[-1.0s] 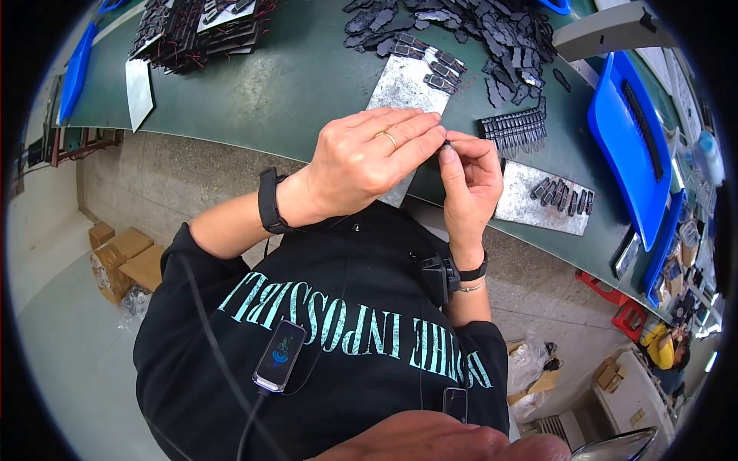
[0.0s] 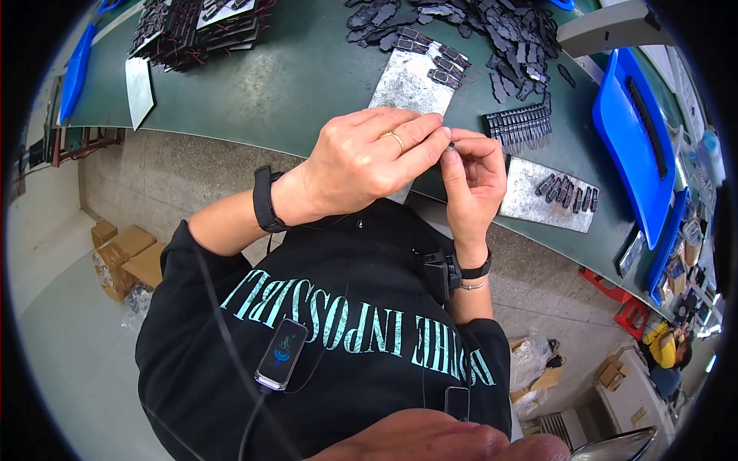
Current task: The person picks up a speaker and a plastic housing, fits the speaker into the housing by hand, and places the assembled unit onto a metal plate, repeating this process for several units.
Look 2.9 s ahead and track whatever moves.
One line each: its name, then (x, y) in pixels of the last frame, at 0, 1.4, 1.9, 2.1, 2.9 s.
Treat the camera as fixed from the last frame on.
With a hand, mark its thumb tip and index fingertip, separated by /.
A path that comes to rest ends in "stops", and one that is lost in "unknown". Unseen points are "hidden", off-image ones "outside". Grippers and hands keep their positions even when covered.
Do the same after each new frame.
black plastic speaker housing: (451, 144) (429, 169) (436, 165) (437, 170) (421, 151)
left hand: (418, 150)/(443, 131) (420, 182)/(409, 165) (418, 182)/(412, 166) (418, 186)/(409, 173) (420, 154)/(426, 144)
right hand: (442, 154)/(455, 146) (426, 173)/(431, 164) (447, 165)/(441, 154) (441, 175)/(438, 163) (421, 164)/(429, 155)

